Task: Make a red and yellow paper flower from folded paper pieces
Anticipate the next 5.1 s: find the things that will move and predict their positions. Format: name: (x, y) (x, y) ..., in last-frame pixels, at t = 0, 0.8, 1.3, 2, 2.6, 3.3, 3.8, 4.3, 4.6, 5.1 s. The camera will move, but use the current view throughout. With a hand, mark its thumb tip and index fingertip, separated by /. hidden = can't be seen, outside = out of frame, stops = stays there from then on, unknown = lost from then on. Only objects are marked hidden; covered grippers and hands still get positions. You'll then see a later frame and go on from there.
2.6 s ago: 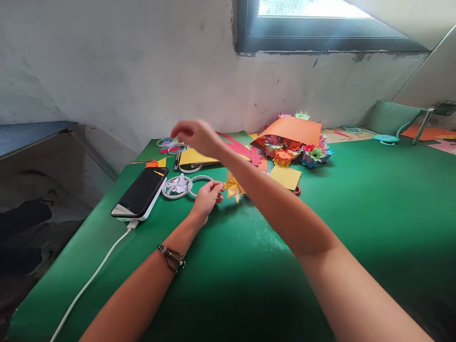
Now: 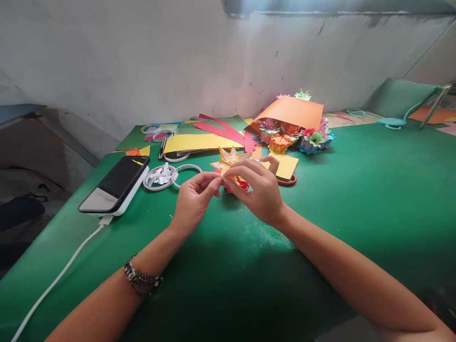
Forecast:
left hand: (226, 178)/(224, 180) (223, 182)/(225, 183) (225, 184)/(227, 185) (224, 183)/(225, 184) (222, 183)/(221, 186) (217, 188)/(214, 191) (219, 186)/(223, 189) (222, 185)/(226, 188) stops
right hand: (225, 175)/(226, 180) (227, 177)/(227, 184) (226, 178)/(226, 183) (226, 178)/(225, 186) (223, 181)/(217, 184) (224, 181)/(217, 186) (226, 182)/(221, 184) (223, 183)/(222, 184) (224, 179)/(225, 187) (225, 179)/(226, 186)

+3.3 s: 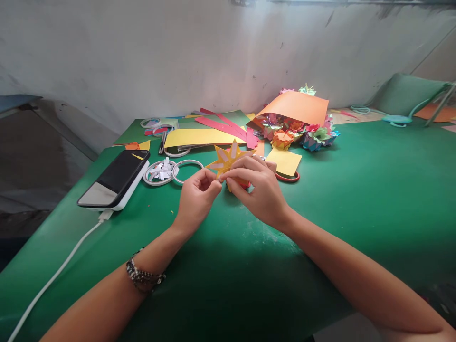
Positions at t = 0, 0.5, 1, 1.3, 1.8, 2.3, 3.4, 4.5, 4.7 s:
left hand: (220, 183)/(216, 187) (222, 181)/(226, 185) (225, 181)/(230, 184) (227, 181)/(231, 186) (229, 182)/(231, 186) (229, 182)/(231, 185) (226, 179)/(231, 186) (226, 180)/(230, 184) (227, 181)/(229, 183)
right hand: (228, 176)/(220, 182) (229, 177)/(224, 179) (226, 178)/(226, 180) (228, 174)/(228, 182) stops

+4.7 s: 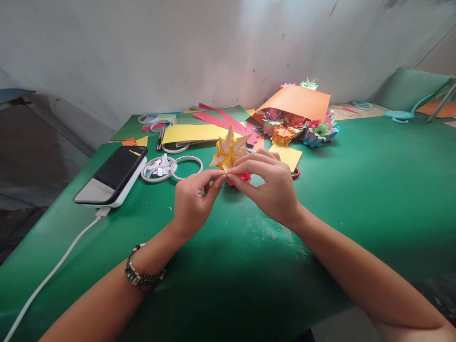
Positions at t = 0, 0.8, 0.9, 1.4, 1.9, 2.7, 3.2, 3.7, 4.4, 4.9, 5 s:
yellow folded paper star flower: (229, 154) (234, 156) (235, 156) (238, 182) (233, 170) (225, 151) (234, 162) (235, 165) (226, 164) (217, 160) (216, 159)
white tape backing strip: hidden (231, 171) (235, 169) (197, 151) (153, 162) hidden hidden hidden hidden hidden hidden
left hand: (226, 177)/(228, 179) (225, 178)/(229, 185) (222, 176)/(226, 184) (225, 180)/(227, 188) (221, 181)/(222, 185) (209, 163)/(210, 172) (219, 168)/(219, 178) (217, 169)/(216, 176) (212, 163)/(218, 170) (216, 168)/(217, 171) (217, 169)/(218, 171)
right hand: (228, 173)/(230, 179) (235, 168)/(235, 177) (240, 164)/(240, 172) (202, 147)/(201, 153) (161, 155)/(159, 163) (252, 113)/(244, 118) (236, 156)/(233, 151) unknown

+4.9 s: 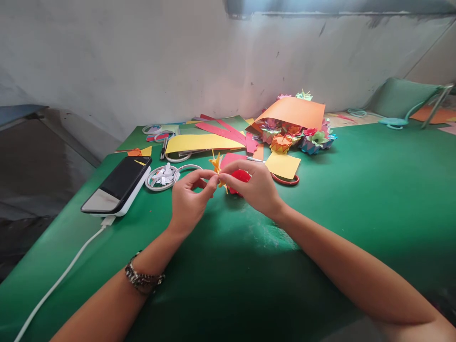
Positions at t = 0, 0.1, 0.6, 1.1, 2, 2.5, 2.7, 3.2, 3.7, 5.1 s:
yellow folded paper star flower: (219, 170) (218, 169) (217, 167) (219, 169) (229, 164) (220, 165) (219, 165) (218, 164) (219, 165) (225, 169)
white tape backing strip: hidden hidden hidden hidden (231, 166) (154, 165) hidden hidden hidden hidden
left hand: (218, 177)/(219, 180) (218, 178)/(220, 180) (220, 178)/(222, 181) (220, 179)/(222, 182) (213, 174)/(211, 179) (213, 178)/(208, 188) unknown
right hand: (219, 174)/(219, 179) (220, 175)/(219, 180) (220, 175)/(222, 181) (222, 172)/(222, 181) (237, 160)/(236, 167) (157, 157)/(160, 166) (165, 164)/(158, 168) (151, 171)/(154, 164) (200, 108)/(196, 111) (245, 151)/(243, 152)

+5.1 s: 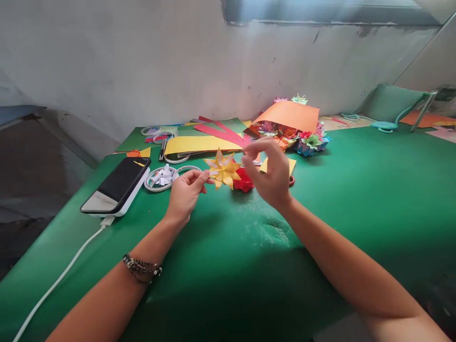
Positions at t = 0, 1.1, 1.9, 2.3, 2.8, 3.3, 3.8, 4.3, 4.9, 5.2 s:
yellow folded paper star flower: (222, 169) (217, 155) (223, 156) (226, 158) (222, 156) (222, 157) (222, 158) (225, 161) (217, 157) (215, 164)
white tape backing strip: hidden hidden hidden hidden hidden hidden hidden (227, 167) (236, 153) (192, 154)
left hand: (215, 169)/(209, 180) (214, 170)/(213, 171) (217, 171)/(214, 175) (219, 174)/(215, 176) (219, 173)/(215, 174) (218, 177)/(218, 177) (218, 178)/(219, 178) (213, 171)/(213, 173) (205, 168)/(205, 170) (209, 171)/(208, 174)
right hand: (242, 152)/(240, 153) (235, 157)/(228, 156) (245, 153)/(241, 150) (257, 141)/(249, 146) (216, 171)/(220, 173) (219, 171)/(220, 177) (222, 173)/(223, 181) (233, 162)/(231, 168) (243, 146)/(242, 151) (199, 144)/(198, 153)

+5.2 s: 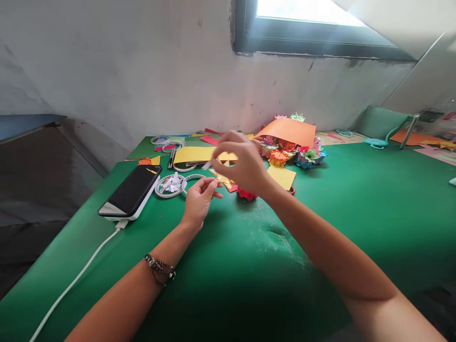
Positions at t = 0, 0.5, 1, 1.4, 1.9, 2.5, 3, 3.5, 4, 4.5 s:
yellow folded paper star flower: (224, 175) (221, 173) (223, 171) (231, 173) (242, 181) (231, 169) (219, 167) (216, 166) (218, 167) (220, 168)
left hand: (219, 180)/(217, 183) (214, 183)/(212, 181) (215, 177)/(213, 180) (225, 181)/(219, 184) (230, 184)/(225, 186) (218, 178)/(217, 183) (216, 178)/(216, 179) (220, 181)/(224, 183) stops
right hand: (213, 158)/(212, 164) (173, 173)/(172, 179) (214, 131)/(214, 128) (235, 162)/(232, 164) (239, 165)/(238, 168) (238, 161)/(233, 165) (217, 176)/(218, 180) (221, 175)/(221, 182) stops

